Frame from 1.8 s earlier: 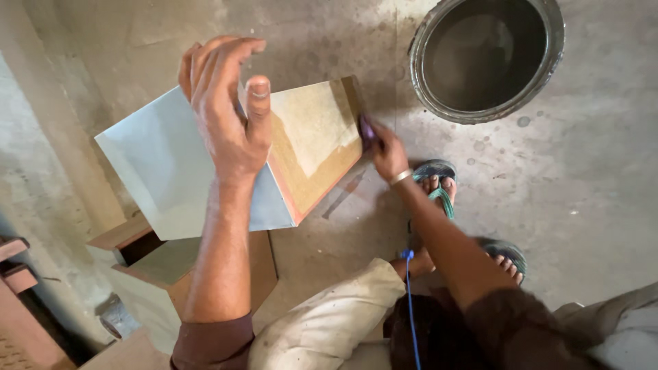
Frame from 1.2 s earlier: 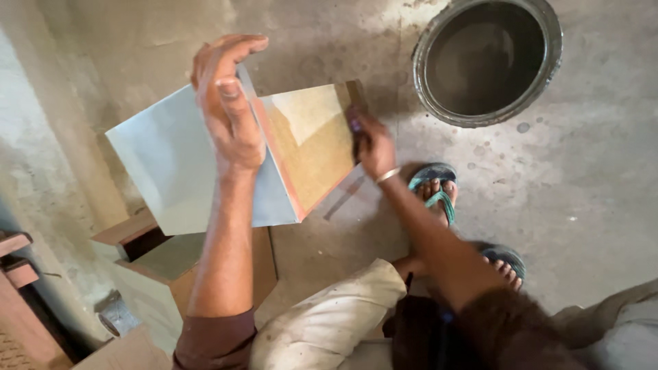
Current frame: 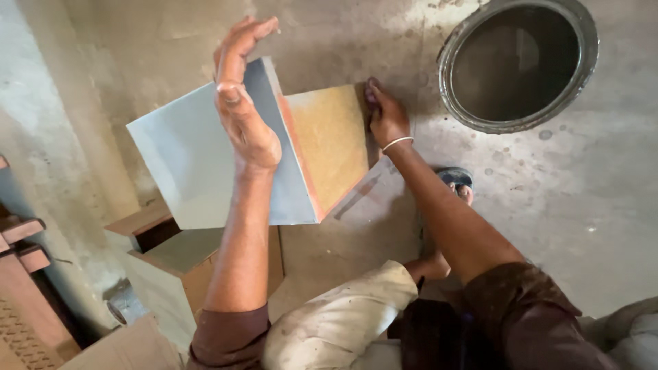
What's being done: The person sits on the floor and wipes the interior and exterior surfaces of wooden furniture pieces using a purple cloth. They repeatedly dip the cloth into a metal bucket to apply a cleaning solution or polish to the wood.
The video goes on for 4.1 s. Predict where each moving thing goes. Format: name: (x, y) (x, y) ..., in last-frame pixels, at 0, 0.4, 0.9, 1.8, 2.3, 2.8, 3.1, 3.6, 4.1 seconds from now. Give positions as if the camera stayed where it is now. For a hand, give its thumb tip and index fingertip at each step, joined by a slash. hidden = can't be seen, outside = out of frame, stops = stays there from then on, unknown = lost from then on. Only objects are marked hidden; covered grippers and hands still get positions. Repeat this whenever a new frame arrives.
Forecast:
wooden drawer with pale blue front: (262, 149) (250, 164) (247, 160) (248, 175) (253, 174) (271, 146) (286, 148) (295, 145) (278, 155)
purple cloth: (370, 98) (296, 140) (281, 93) (483, 62) (505, 46) (530, 27) (546, 16) (536, 48) (504, 66)
left hand: (222, 93)/(269, 36) (204, 94)/(251, 44) (179, 89)/(202, 41) (224, 85)/(225, 120) (230, 160)/(228, 178) (261, 222)/(265, 220) (281, 222)/(281, 224) (322, 123)/(314, 115) (342, 97)/(335, 88)
right hand: (371, 104)/(359, 73) (323, 176)/(297, 147) (317, 132)/(289, 106) (496, 66)/(491, 51) (489, 57)/(488, 50) (509, 44)/(516, 30) (533, 4)/outside (524, 34)/(497, 29) (503, 75)/(503, 62)

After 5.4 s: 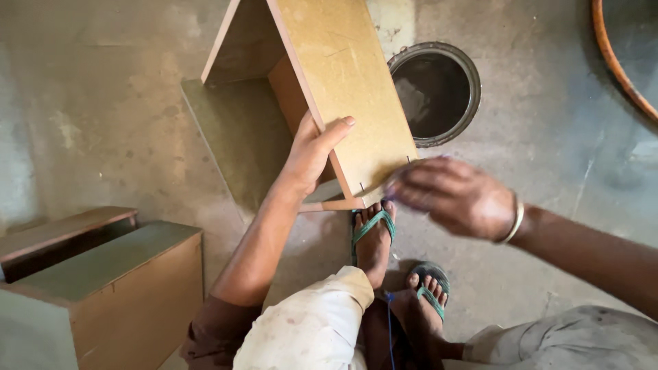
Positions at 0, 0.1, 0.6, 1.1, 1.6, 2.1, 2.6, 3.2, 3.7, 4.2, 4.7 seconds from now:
wooden drawer with pale blue front: (298, 103) (300, 102) (301, 97) (297, 89) (304, 89) (305, 93) (308, 93) (303, 93) (305, 95) (304, 95) (305, 88)
purple cloth: (403, 192) (436, 169) (360, 155) (353, 154) outside outside outside outside outside outside (368, 6)
left hand: (349, 123)/(347, 107) (349, 123)/(349, 108) (267, 101)/(340, 90) (258, 105)/(335, 92) (315, 118)/(346, 109) (333, 111)/(358, 112) (345, 110)/(356, 106) (344, 110)/(355, 109) (344, 110)/(355, 108) (340, 110)/(348, 106) (338, 106)/(347, 101)
right hand: (436, 197)/(398, 186) (448, 183)/(413, 164) (381, 160)/(346, 144) (377, 165)/(341, 147) (363, 3)/outside outside outside outside outside (392, 29)/outside (393, 29)/outside

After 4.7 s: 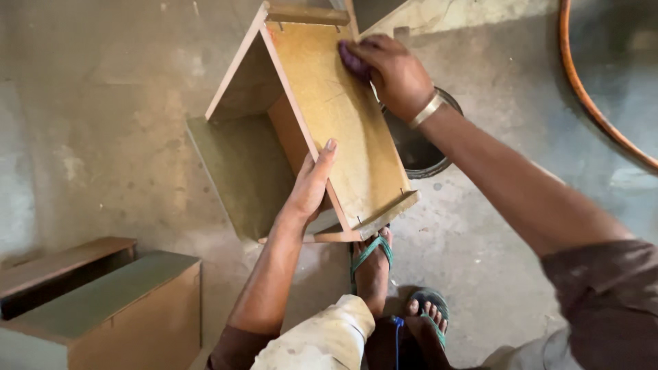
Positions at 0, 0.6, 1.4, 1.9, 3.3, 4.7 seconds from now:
wooden drawer with pale blue front: (301, 128) (303, 130) (301, 133) (303, 139) (297, 147) (278, 162)
purple cloth: (355, 60) (328, 41) (363, 194) (398, 173) (465, 125) (417, 124)
left hand: (331, 145)/(340, 138) (329, 145)/(341, 139) (317, 141)/(348, 140) (321, 140)/(345, 136) (267, 203)/(282, 194) (253, 242)/(266, 242)
right hand: (378, 78)/(351, 54) (345, 65)/(325, 44) (400, 215)/(365, 214) (419, 188)/(397, 181) (478, 136)/(462, 106) (425, 132)/(411, 113)

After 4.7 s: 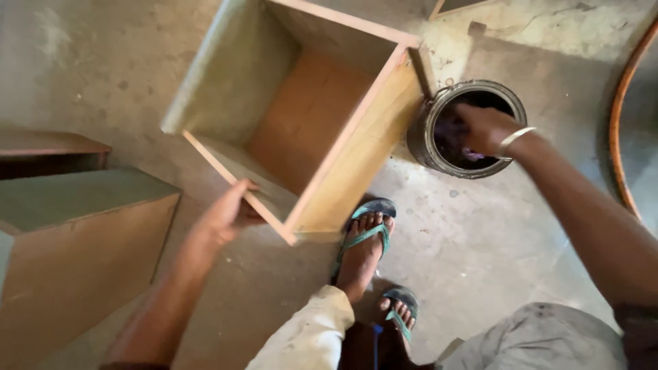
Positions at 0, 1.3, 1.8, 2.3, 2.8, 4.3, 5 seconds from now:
wooden drawer with pale blue front: (303, 113) (290, 138) (290, 142) (293, 142) (283, 140) (278, 155) (278, 155)
purple cloth: (458, 132) (501, 176) (382, 145) (360, 105) (359, 119) (373, 216) (298, 234)
left hand: (249, 184)/(260, 189) (325, 187)/(318, 167) (367, 196)/(360, 180) (379, 209)/(358, 183) (378, 204)/(364, 191) (304, 207)/(297, 198) (230, 231)/(231, 226)
right hand: (463, 142)/(456, 118) (502, 165)/(485, 158) (389, 166)/(373, 137) (378, 118)/(355, 97) (385, 137)/(356, 100) (379, 229)/(358, 214) (306, 237)/(291, 230)

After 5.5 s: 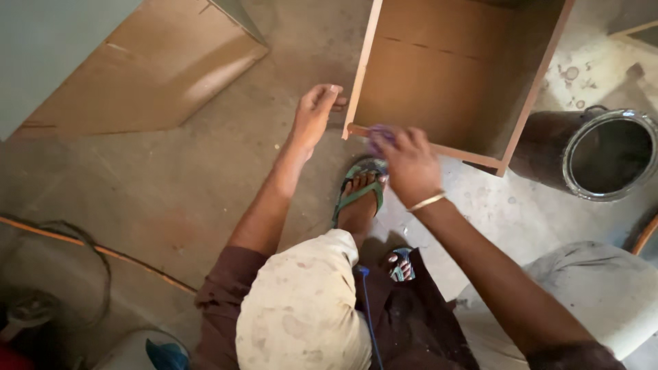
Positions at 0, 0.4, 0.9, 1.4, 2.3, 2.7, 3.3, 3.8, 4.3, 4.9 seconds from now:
wooden drawer with pale blue front: (450, 60) (450, 60) (450, 60) (450, 60) (450, 60) (450, 60) (462, 32) (470, 32) (474, 27) (491, 16)
purple cloth: (380, 141) (357, 140) (370, 42) outside outside outside outside outside outside (495, 17)
left hand: (334, 91)/(342, 93) (324, 91)/(334, 95) (334, 78)/(339, 79) (342, 63)/(344, 63) (354, 54)/(349, 29) (360, 57)/(357, 29) (416, 116)/(420, 101) (439, 115)/(429, 103) stops
right hand: (390, 160)/(375, 138) (368, 161)/(355, 140) (374, 54)/(364, 38) outside outside outside outside outside outside (500, 0)/outside

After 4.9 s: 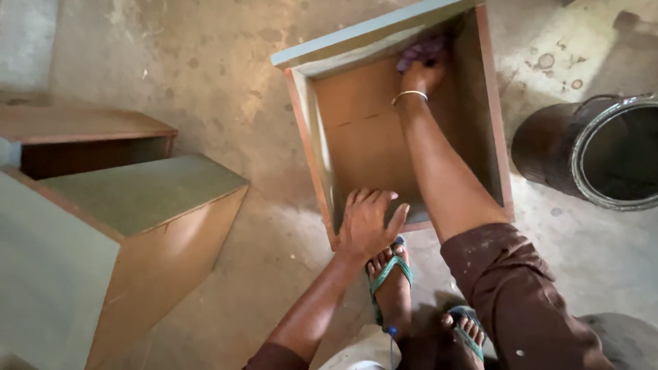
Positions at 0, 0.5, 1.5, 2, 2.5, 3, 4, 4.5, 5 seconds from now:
purple cloth: (424, 53) (427, 52) (343, 94) (334, 86) (325, 92) (379, 74) (332, 71) (326, 56) (361, 45)
right hand: (419, 38)/(429, 31) (428, 42)/(431, 37) (353, 84)/(353, 81) (346, 99)/(335, 94) (324, 81)/(324, 74) (381, 55)/(385, 49) (349, 65)/(349, 62) (328, 54)/(333, 49) (358, 37)/(363, 30)

